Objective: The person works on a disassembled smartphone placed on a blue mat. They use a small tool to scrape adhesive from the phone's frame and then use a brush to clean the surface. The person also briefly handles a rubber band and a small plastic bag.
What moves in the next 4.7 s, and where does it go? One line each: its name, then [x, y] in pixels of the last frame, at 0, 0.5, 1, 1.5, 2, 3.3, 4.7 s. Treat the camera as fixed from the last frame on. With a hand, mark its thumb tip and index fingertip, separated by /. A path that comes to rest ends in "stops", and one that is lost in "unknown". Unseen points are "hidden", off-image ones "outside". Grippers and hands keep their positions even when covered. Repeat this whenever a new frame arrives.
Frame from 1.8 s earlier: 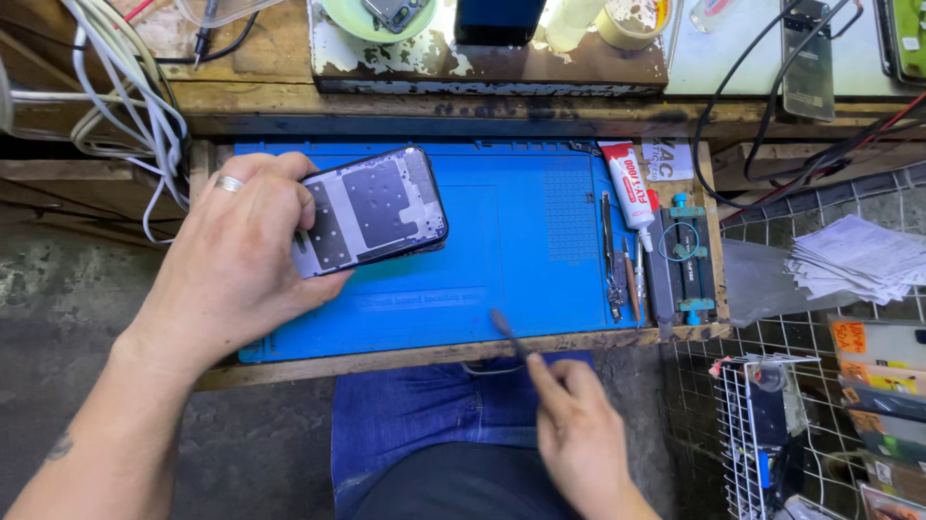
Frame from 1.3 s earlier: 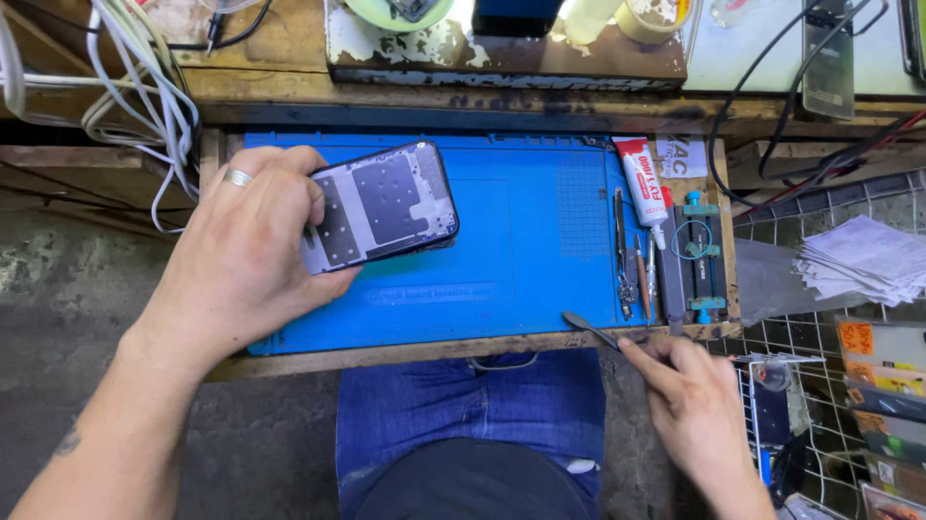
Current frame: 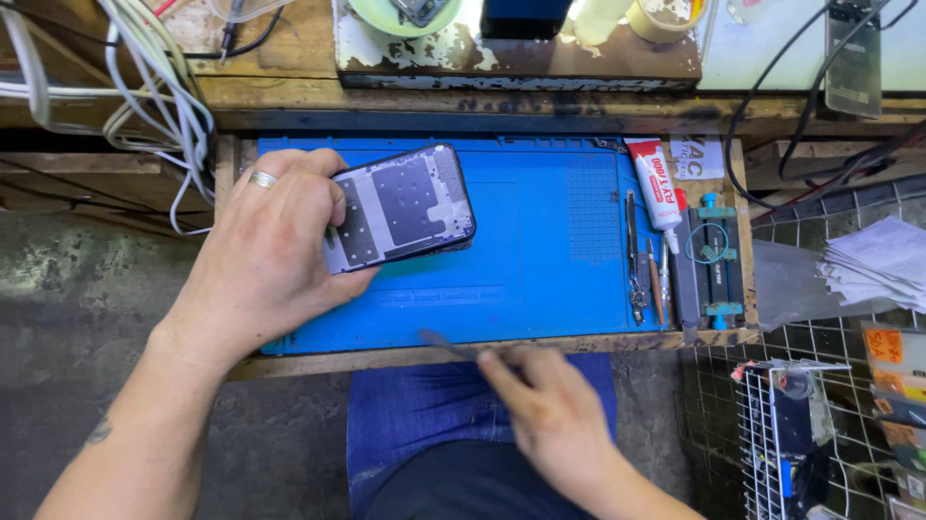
dark toothbrush with orange accent: [480, 354] [479, 350] [497, 333] [518, 304] [564, 274] [495, 323] [552, 312]
right hand: [518, 397]/[487, 354] [519, 381]/[481, 346] [523, 378]/[503, 337] [551, 351]/[524, 310] [597, 307]/[570, 269] [536, 358]/[510, 318] [585, 352]/[560, 309]

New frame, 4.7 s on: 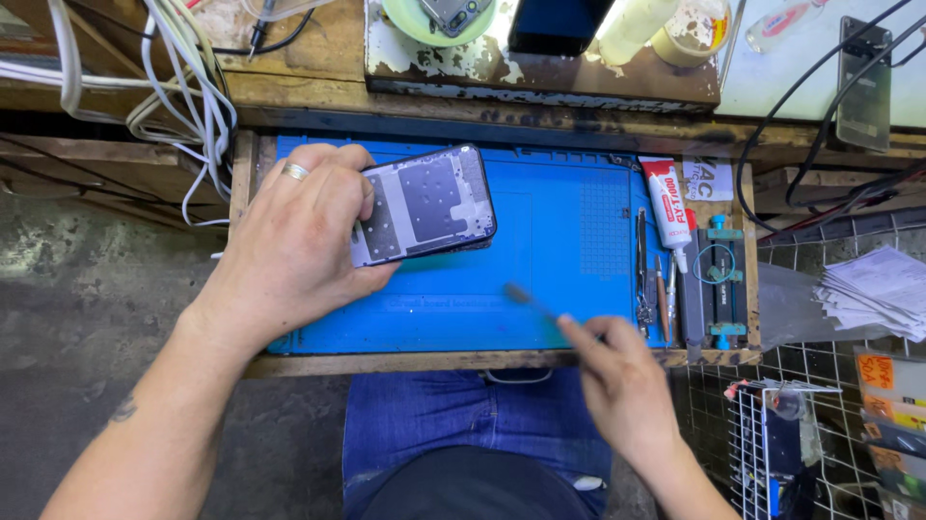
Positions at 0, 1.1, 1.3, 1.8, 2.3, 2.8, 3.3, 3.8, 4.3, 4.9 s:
disassembled smartphone: [414, 207] [375, 188] [381, 186] [373, 188] [377, 191] [383, 199] [385, 198] [385, 199] [393, 204] [384, 203]
dark toothbrush with orange accent: [557, 319] [457, 254] [507, 207] [416, 250] [515, 267] [510, 307] [433, 326] [515, 311] [453, 327] [563, 343]
left hand: [386, 253]/[358, 206] [358, 239]/[320, 172] [355, 242]/[316, 187] [350, 236]/[318, 165] [358, 236]/[322, 180] [362, 242]/[321, 203] [364, 243]/[326, 197] [366, 241]/[323, 203] [369, 253]/[334, 211] [358, 246]/[320, 210]
right hand: [587, 360]/[565, 317] [499, 290]/[469, 245] [524, 257]/[504, 210] [457, 273]/[422, 247] [538, 319]/[510, 268] [531, 355]/[511, 307] [468, 363]/[442, 317] [558, 353]/[523, 311] [489, 363]/[455, 323] [611, 366]/[566, 339]

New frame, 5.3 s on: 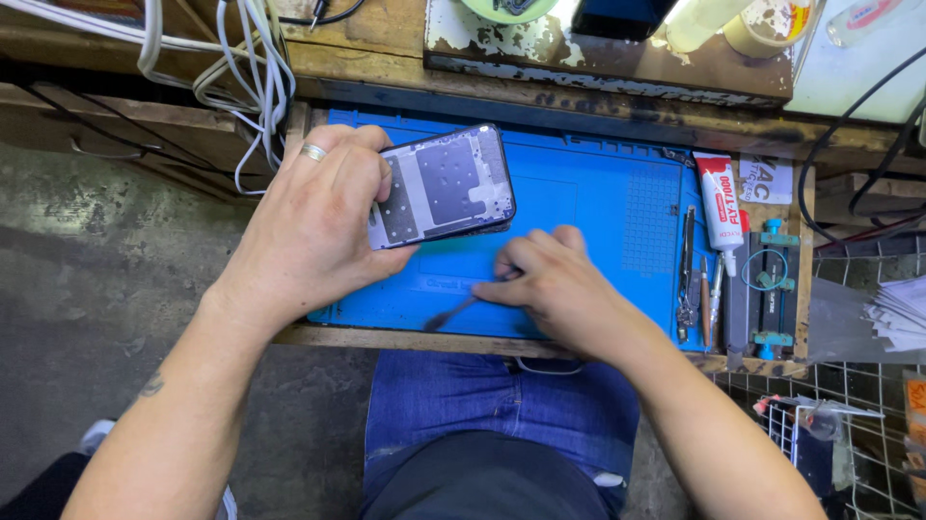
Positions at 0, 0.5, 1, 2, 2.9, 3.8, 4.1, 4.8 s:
dark toothbrush with orange accent: [475, 298] [610, 302] [513, 285] [641, 313] [509, 287] [551, 298] [465, 294] [458, 270]
right hand: [530, 301]/[477, 296] [654, 308]/[604, 297] [564, 286]/[518, 281] [679, 319]/[633, 306] [558, 291]/[513, 284] [597, 303]/[550, 294] [509, 294]/[467, 289] [510, 274]/[477, 258]

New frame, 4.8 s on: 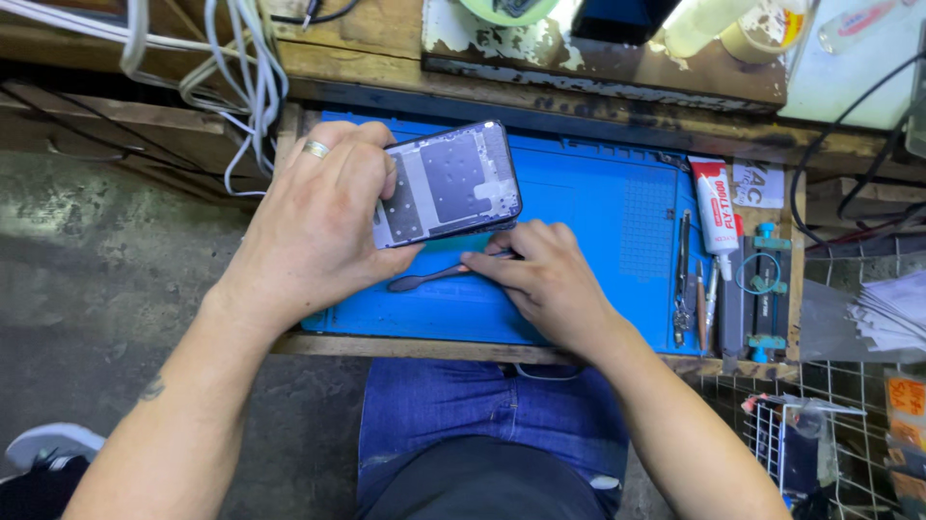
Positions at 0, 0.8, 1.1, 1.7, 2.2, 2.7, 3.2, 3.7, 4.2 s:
disassembled smartphone: [438, 185] [424, 179] [424, 182] [421, 181] [416, 167] [398, 163] [403, 157] stops
dark toothbrush with orange accent: [453, 270] [455, 340] [450, 325] [459, 293] [493, 295] [548, 201] [464, 236] [423, 223] [425, 217]
left hand: [400, 236]/[380, 184] [395, 232]/[369, 173] [394, 230]/[368, 179] [394, 225]/[364, 178] [390, 209]/[363, 149] [377, 208]/[340, 157] [381, 203]/[343, 149] [381, 195]/[336, 154] [368, 201]/[335, 152]
right hand: [506, 274]/[472, 257] [492, 387]/[463, 339] [484, 373]/[459, 327] [494, 336]/[463, 295] [520, 346]/[499, 299] [557, 242]/[547, 204] [492, 277]/[472, 238] [465, 252]/[427, 223] [470, 248]/[425, 209]

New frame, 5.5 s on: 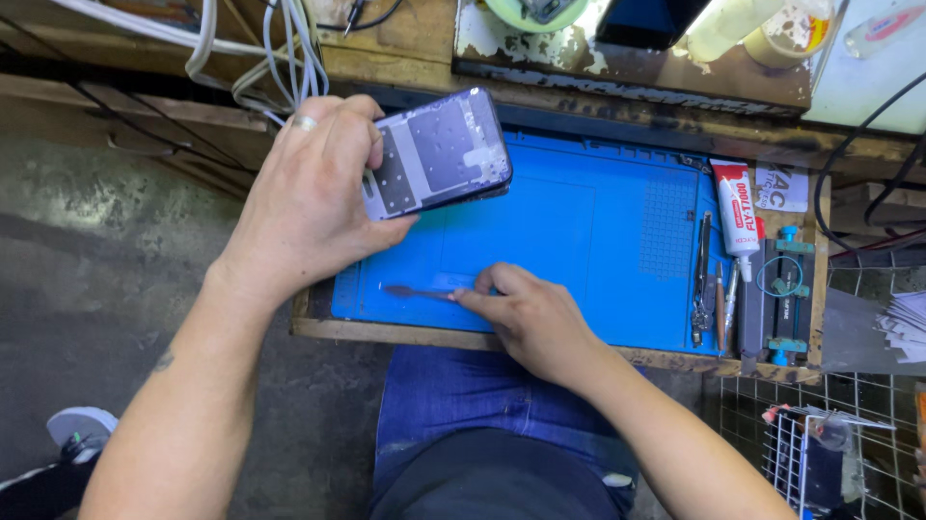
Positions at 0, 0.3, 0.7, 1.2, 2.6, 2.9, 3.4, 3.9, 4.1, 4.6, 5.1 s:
disassembled smartphone: [430, 155] [433, 156] [429, 161] [428, 160] [426, 158] [427, 158] [421, 159] [421, 154] [427, 159] [553, 195] [524, 165]
dark toothbrush with orange accent: [447, 296] [481, 318] [561, 306] [450, 271] [484, 276] [423, 258] [470, 213] [503, 222] [451, 312] [598, 378] [642, 352]
left hand: [405, 197]/[375, 137] [406, 198]/[374, 148] [404, 195]/[375, 146] [403, 208]/[373, 157] [400, 206]/[373, 148] [402, 204]/[372, 148] [396, 201]/[366, 147] [401, 200]/[360, 148] [401, 206]/[374, 146] [518, 231]/[523, 183] [490, 209]/[501, 140]
right hand: [491, 317]/[457, 299] [531, 336]/[493, 310] [607, 317]/[571, 302] [493, 270]/[460, 267] [525, 277]/[490, 274] [469, 264]/[432, 251] [510, 239]/[483, 215] [532, 248]/[509, 224] [498, 340]/[466, 311] [619, 405]/[609, 373] [662, 386]/[658, 356]

